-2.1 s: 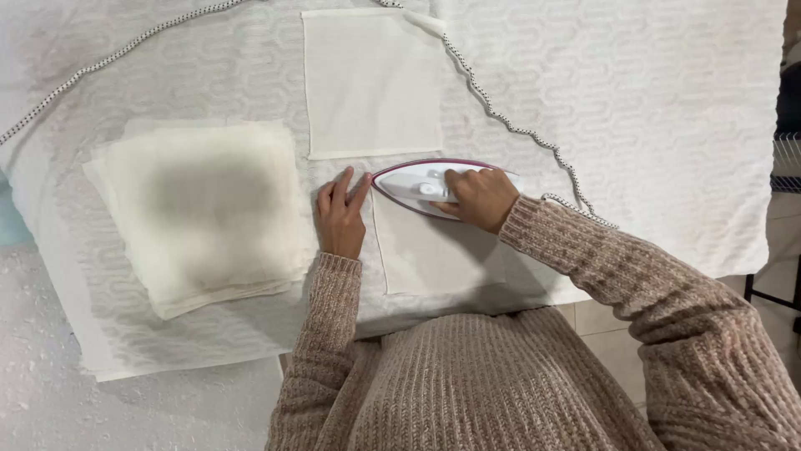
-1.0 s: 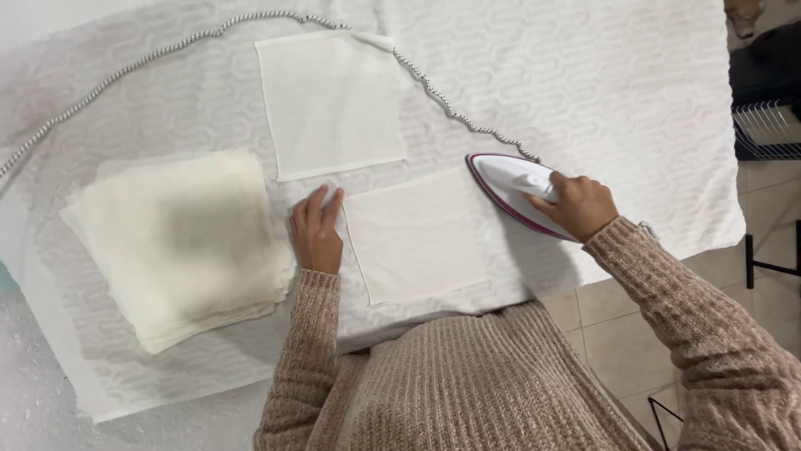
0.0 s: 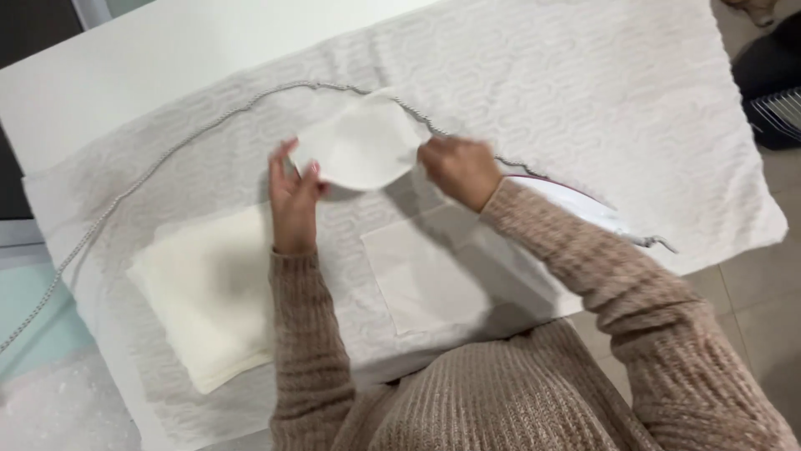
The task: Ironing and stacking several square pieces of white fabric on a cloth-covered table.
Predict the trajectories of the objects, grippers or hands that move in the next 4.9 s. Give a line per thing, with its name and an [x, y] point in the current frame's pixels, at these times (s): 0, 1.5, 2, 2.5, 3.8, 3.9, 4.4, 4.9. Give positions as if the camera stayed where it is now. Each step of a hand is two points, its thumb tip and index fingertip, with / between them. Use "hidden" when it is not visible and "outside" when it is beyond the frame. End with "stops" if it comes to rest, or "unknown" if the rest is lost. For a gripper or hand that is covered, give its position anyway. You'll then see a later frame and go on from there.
white fabric square: [357, 145] [550, 104] [537, 117] [474, 111] stops
white fabric square: [428, 269] [428, 269] [428, 269] [428, 269] [456, 209] [486, 198] [532, 148] [506, 137]
left hand: [314, 160]/[289, 136] [471, 88]/[461, 72] [484, 77]/[477, 57] [329, 215]/[324, 208] [360, 241]/[364, 219] [396, 233]/[402, 206] [452, 149]/[466, 115] [447, 93]/[443, 90]
right hand: [431, 158]/[425, 153] [632, 59]/[636, 42] [571, 44]/[586, 10] [533, 205]/[540, 185] [519, 180]/[524, 168] [566, 162]/[571, 153] [604, 67]/[606, 54] [533, 60]/[537, 48]

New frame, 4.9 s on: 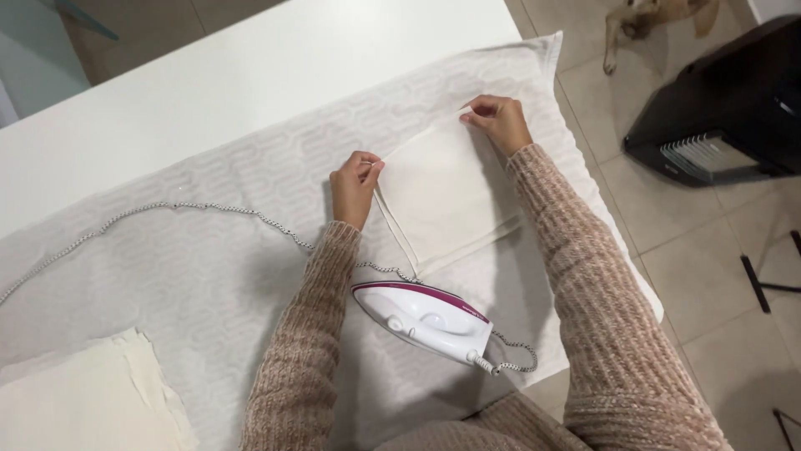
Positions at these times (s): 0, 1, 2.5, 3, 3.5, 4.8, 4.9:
white fabric square: [448, 194] [440, 217] [430, 181] [431, 168] [441, 190] [431, 252] [431, 252]
left hand: [381, 166]/[377, 163] [407, 270]/[406, 266] [355, 172]/[356, 164] [368, 170]/[368, 162] [368, 186]/[370, 182] outside outside
right hand: [461, 122]/[463, 111] [496, 210]/[490, 208] [450, 122]/[452, 114] [472, 117]/[477, 113] [484, 117]/[485, 109] [414, 296]/[404, 270] [378, 367]/[368, 344]

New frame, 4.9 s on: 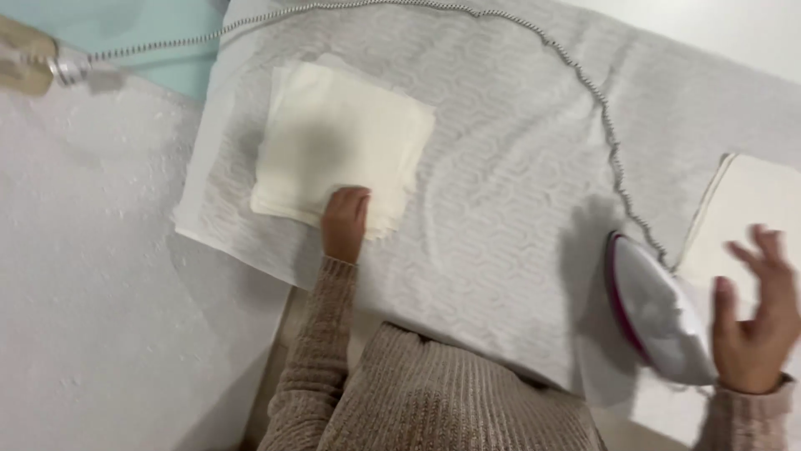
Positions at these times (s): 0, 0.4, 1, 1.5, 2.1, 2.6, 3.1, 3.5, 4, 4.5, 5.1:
white fabric square: [344, 144] [344, 144] [430, 175] [420, 179] [548, 240] [649, 295] [570, 266] [546, 225] [524, 221] [532, 262] [525, 319]
left hand: [368, 197]/[367, 191] [428, 102]/[429, 102] [426, 135]/[425, 132] [426, 144]/[421, 146] [429, 214]/[434, 188] [438, 231]/[455, 211] [485, 188]/[480, 181] [481, 156]/[477, 145] [442, 243]/[437, 225] [517, 292]/[582, 281] [471, 286]/[473, 267]
right hand: [717, 272]/[729, 247] [562, 336]/[565, 317] [517, 278]/[514, 265] [480, 247]/[482, 232] [470, 207]/[467, 195] [598, 291]/[600, 279] [625, 244]/[627, 242] [599, 213]/[624, 207] [540, 299]/[567, 299] [548, 307]/[569, 302] [594, 368]/[644, 361]

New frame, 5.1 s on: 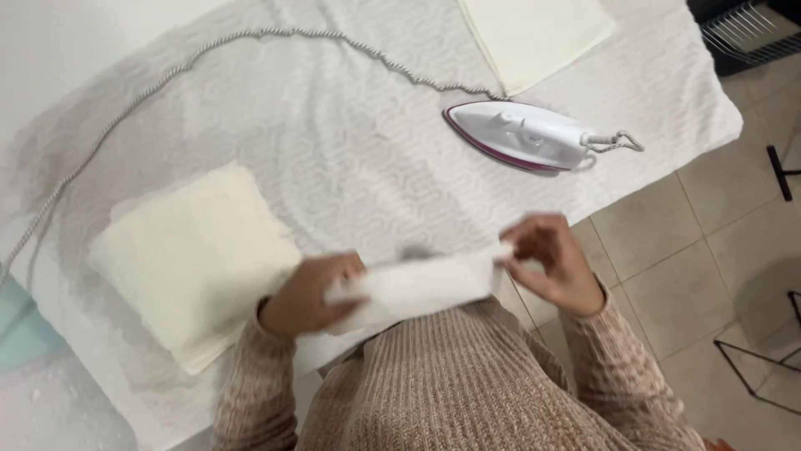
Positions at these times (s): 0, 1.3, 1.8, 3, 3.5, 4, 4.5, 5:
white and magenta corded iron: [518, 135] [494, 156] [391, 163] [586, 215] [659, 222] [706, 226] [546, 314] [380, 331]
white fabric square: [419, 286] [364, 255] stops
left hand: [367, 302]/[358, 285] [304, 198]/[284, 183] [287, 204]/[267, 188] [261, 78]/[267, 62] outside outside [405, 426]/[412, 409] [311, 330]/[305, 302]
right hand: [503, 259]/[521, 222] [500, 160]/[515, 147] [388, 162]/[407, 150] [605, 256]/[611, 257] unknown

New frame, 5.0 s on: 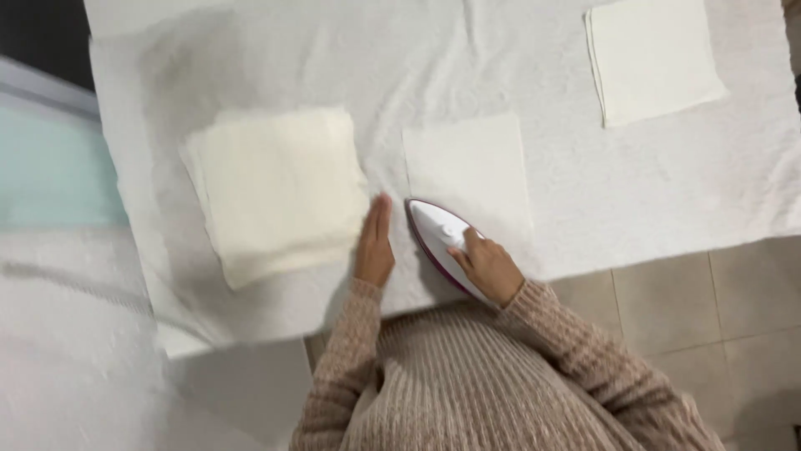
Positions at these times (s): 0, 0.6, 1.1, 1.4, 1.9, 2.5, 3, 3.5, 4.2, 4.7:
white and magenta corded iron: [453, 249] [448, 256] [474, 245] [473, 216] [452, 202] [420, 164] [459, 170] [492, 158] [457, 229] [579, 218]
left hand: [380, 228]/[389, 198] [375, 202]/[379, 170] [451, 153]/[446, 133] [440, 114]/[446, 91] [404, 138]/[404, 114] [360, 119]/[350, 82] [425, 135]/[430, 105] [440, 154]/[436, 122] [377, 117]/[359, 85] [401, 156]/[388, 129]
right hand: [449, 250]/[466, 243] [445, 262]/[464, 256] [470, 259]/[487, 251] [470, 225]/[487, 227] [448, 206]/[467, 205] [410, 163]/[427, 168] [454, 168]/[477, 169] [492, 148]/[511, 159] [442, 235]/[463, 221] [581, 208]/[621, 182]

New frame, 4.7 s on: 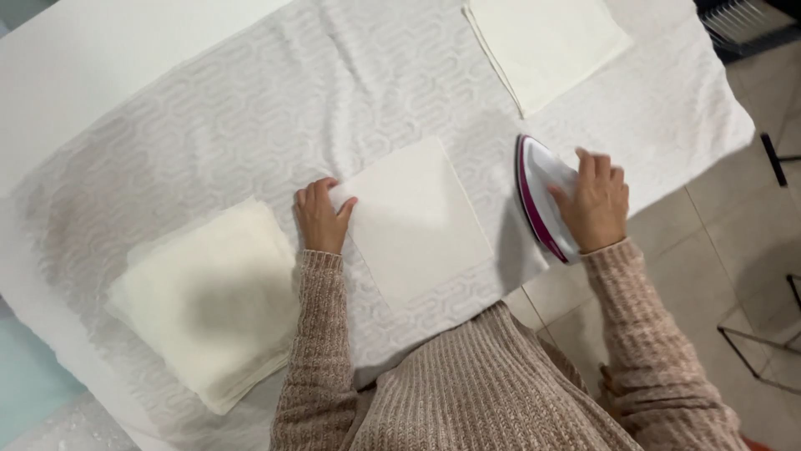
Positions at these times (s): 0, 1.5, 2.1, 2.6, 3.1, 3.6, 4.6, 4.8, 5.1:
white and magenta corded iron: [552, 199] [567, 191] [566, 196] [491, 178] [474, 169] [463, 170] [436, 179] [423, 182] [412, 187]
left hand: [359, 200]/[335, 182] [428, 150]/[437, 146] [429, 149]/[439, 144] [427, 150]/[435, 144] [406, 154]/[408, 153] [393, 164]/[399, 161] [338, 197]/[339, 194] stops
right hand: [550, 189]/[579, 152] [446, 141]/[445, 140] [558, 195]/[577, 201] [486, 174]/[504, 171] [470, 166]/[488, 161] [462, 165]/[477, 161] [434, 180]/[450, 172] [419, 184]/[437, 172] [408, 191]/[426, 178]

